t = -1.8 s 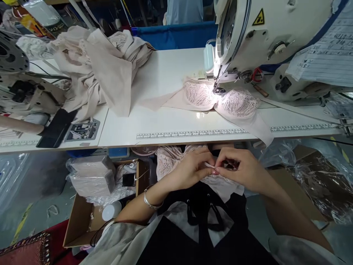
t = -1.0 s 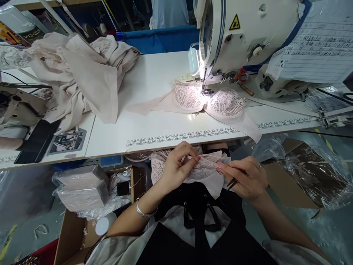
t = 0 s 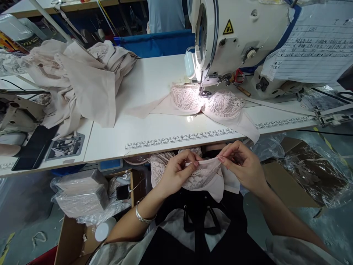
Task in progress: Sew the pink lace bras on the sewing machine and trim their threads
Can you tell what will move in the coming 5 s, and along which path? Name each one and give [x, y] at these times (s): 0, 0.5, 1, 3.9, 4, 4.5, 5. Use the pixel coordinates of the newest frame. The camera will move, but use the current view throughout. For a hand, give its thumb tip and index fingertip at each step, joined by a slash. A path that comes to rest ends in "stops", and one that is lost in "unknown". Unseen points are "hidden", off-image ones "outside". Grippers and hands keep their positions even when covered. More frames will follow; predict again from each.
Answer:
thread snips: [236, 158] [234, 159] hidden hidden [224, 100] [217, 106] [215, 109]
left hand: [201, 161]/[193, 167] [214, 161]/[209, 166] [214, 157]/[210, 163] [193, 108]/[195, 113] [193, 108]/[195, 113] [193, 106]/[199, 104] [190, 101]/[196, 103]
right hand: [219, 155]/[227, 158] [218, 155]/[219, 158] [217, 155]/[213, 158] unknown

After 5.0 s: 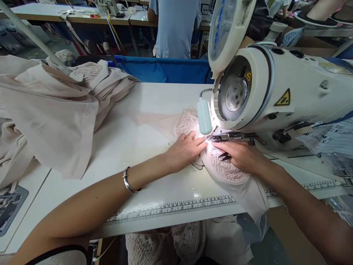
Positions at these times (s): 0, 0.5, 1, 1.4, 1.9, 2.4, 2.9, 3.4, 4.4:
pink lace bra: [211, 151] [215, 156] [213, 157] [209, 158] [204, 155] [197, 155] [190, 148] [190, 146] [185, 143]
thread snips: [225, 156] [226, 146] [225, 155] [222, 157] [222, 155] [226, 162] stops
left hand: [196, 146]/[202, 146] [208, 156]/[204, 150] [209, 160]/[209, 146] [200, 150]/[207, 145] [207, 156]/[211, 156] [209, 155]/[211, 155] [202, 149]/[203, 154] [204, 149]/[205, 152] [206, 153]/[202, 144]
right hand: [229, 151]/[212, 145] [220, 145]/[226, 150] [229, 152]/[211, 143] [229, 152]/[210, 145] [227, 151]/[210, 146] [228, 150]/[212, 151] [226, 150]/[210, 150] [226, 150]/[209, 150] [219, 153]/[212, 156]

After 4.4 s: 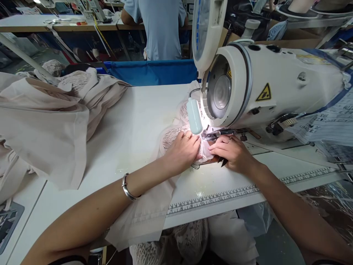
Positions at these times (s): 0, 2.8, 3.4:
pink lace bra: [181, 144] [173, 126] [173, 126]
left hand: [202, 152]/[197, 144] [1, 97]/[8, 102] [120, 186]/[130, 168]
right hand: [214, 150]/[208, 154] [247, 188]/[230, 190] outside

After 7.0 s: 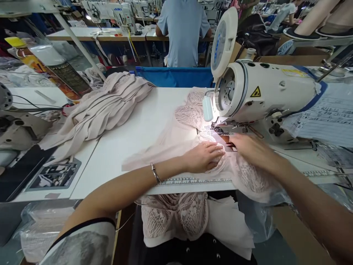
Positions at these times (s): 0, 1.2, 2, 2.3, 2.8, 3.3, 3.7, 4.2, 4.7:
thread snips: hidden hidden [228, 138] [225, 141] [219, 144] [218, 144] [223, 141] [224, 142] [225, 143]
left hand: [218, 162]/[224, 155] [216, 155]/[214, 143] [217, 155]/[214, 142] [217, 154]/[214, 142] [216, 154]/[214, 146] [216, 153]/[212, 144] [215, 154]/[212, 141] [216, 153]/[213, 141] [216, 153]/[212, 144]
right hand: [229, 145]/[234, 149] [224, 134]/[222, 138] [220, 136]/[225, 141] [221, 140]/[217, 139] [221, 144]/[211, 136] [220, 143]/[212, 138] [216, 139]/[221, 143] [219, 140]/[220, 144] [217, 140]/[223, 145]

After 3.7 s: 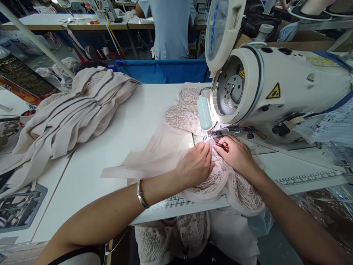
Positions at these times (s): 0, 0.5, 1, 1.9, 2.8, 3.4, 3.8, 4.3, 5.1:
pink lace bra: [224, 177] [224, 176] [223, 176] [223, 175] [223, 175] [220, 170] [216, 163] [216, 163] [215, 159]
thread snips: [223, 146] [224, 148] [226, 148] [216, 152] [216, 151] [218, 150] [219, 148] [231, 161] [223, 153]
left hand: [216, 162]/[211, 147] [216, 162]/[212, 147] [216, 162]/[210, 150] [216, 160]/[213, 144] [215, 160]/[211, 142] [208, 154]/[211, 153] [208, 154]/[209, 148] [212, 158]/[211, 158] [214, 161]/[209, 151]
right hand: [215, 145]/[221, 148] [218, 145]/[220, 150] [216, 145]/[224, 150] [217, 149]/[211, 148] [219, 147]/[210, 142] [221, 146]/[211, 142] [220, 146]/[215, 146] [227, 155]/[223, 151] [228, 150]/[211, 141]

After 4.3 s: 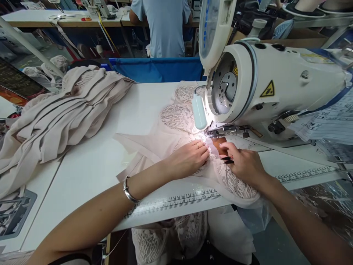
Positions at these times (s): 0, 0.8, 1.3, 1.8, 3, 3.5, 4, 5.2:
pink lace bra: [176, 118] [176, 118] [176, 118] [176, 118] [176, 118] [176, 118] [146, 97] hidden
pink lace bra: [212, 162] [212, 158] [212, 156] [213, 156] [213, 152] [210, 148] [210, 152] [210, 152]
thread snips: [227, 160] [220, 152] [220, 150] [228, 157] [225, 151] [228, 142] hidden hidden
left hand: [208, 157]/[208, 157] [210, 161]/[206, 150] [210, 160]/[205, 147] [214, 164]/[205, 149] [210, 155]/[205, 146] [199, 137]/[198, 132] [107, 67]/[133, 74] unknown
right hand: [223, 154]/[219, 150] [225, 149]/[207, 140] [227, 145]/[207, 141] [232, 155]/[220, 147] [227, 146]/[210, 143] [225, 141]/[220, 135] [194, 173]/[193, 183] [184, 152]/[183, 165]

